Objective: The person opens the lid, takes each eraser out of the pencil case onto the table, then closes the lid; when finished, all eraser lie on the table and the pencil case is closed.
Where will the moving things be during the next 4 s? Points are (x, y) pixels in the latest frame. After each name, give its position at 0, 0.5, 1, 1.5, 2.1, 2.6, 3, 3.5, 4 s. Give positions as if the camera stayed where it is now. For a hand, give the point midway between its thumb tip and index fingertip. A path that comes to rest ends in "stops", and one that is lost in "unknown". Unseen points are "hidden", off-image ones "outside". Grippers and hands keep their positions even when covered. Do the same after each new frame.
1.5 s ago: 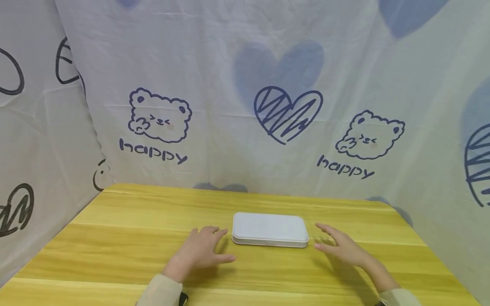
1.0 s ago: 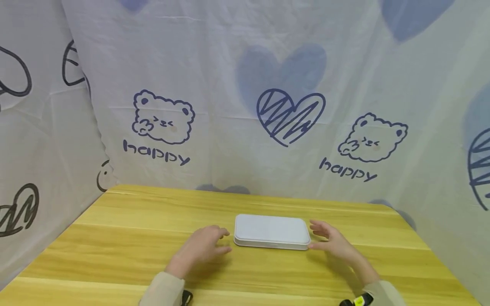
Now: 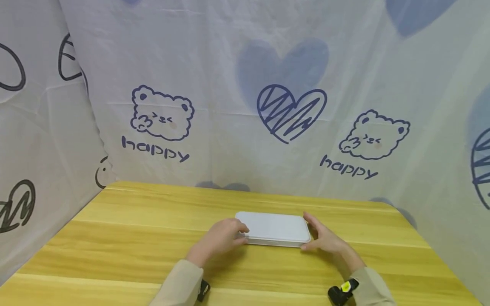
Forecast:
left hand: (247, 231) (256, 229) (258, 230) (264, 234) (268, 236) (267, 236) (267, 236) stops

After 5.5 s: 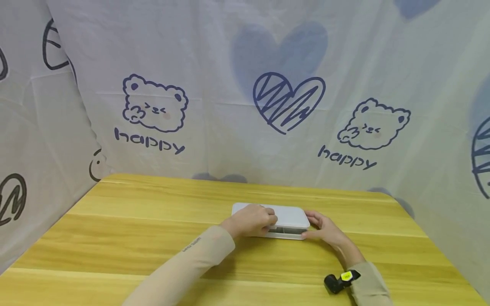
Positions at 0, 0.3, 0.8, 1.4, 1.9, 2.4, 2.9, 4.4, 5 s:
white pencil case lid: (274, 214) (276, 211) (275, 208) (274, 202) (272, 199) (271, 192) stops
left hand: (265, 221) (266, 218) (268, 210) (268, 202) (262, 191) (256, 186) (256, 185) (247, 205) (239, 213)

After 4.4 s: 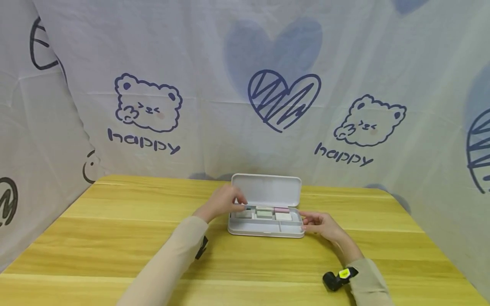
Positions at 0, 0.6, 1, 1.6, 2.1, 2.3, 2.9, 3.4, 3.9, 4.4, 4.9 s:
gray eraser: (244, 214) (244, 214) (244, 214) (243, 214) (244, 213) (245, 212) (248, 211) (244, 206) (233, 198) (219, 200) (219, 207)
left hand: (244, 204) (236, 212) (234, 212) (235, 212) (236, 211) (237, 210) (244, 206) (240, 199) (227, 191) (214, 193) (215, 200)

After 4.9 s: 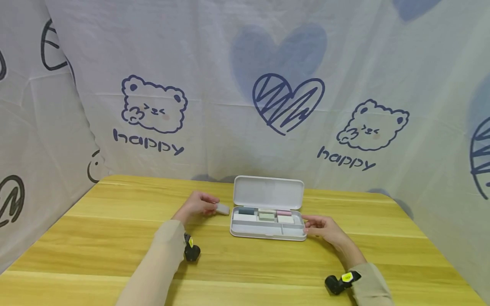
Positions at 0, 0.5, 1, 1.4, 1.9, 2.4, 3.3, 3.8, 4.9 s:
left hand: (218, 201) (216, 204) (215, 205) (216, 199) (226, 198) (237, 201) (243, 206) (240, 208) (241, 203)

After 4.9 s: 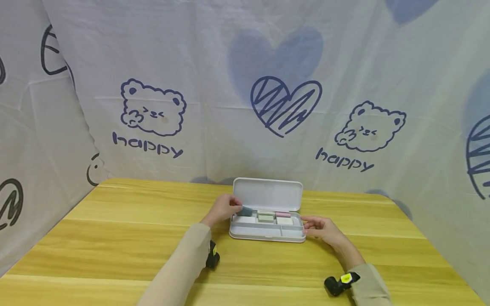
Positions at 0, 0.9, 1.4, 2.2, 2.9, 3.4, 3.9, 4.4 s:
blue eraser: (245, 212) (241, 209) (231, 207) (213, 206) (201, 206) (202, 210) stops
left hand: (240, 205) (236, 201) (226, 199) (208, 197) (197, 198) (200, 202) stops

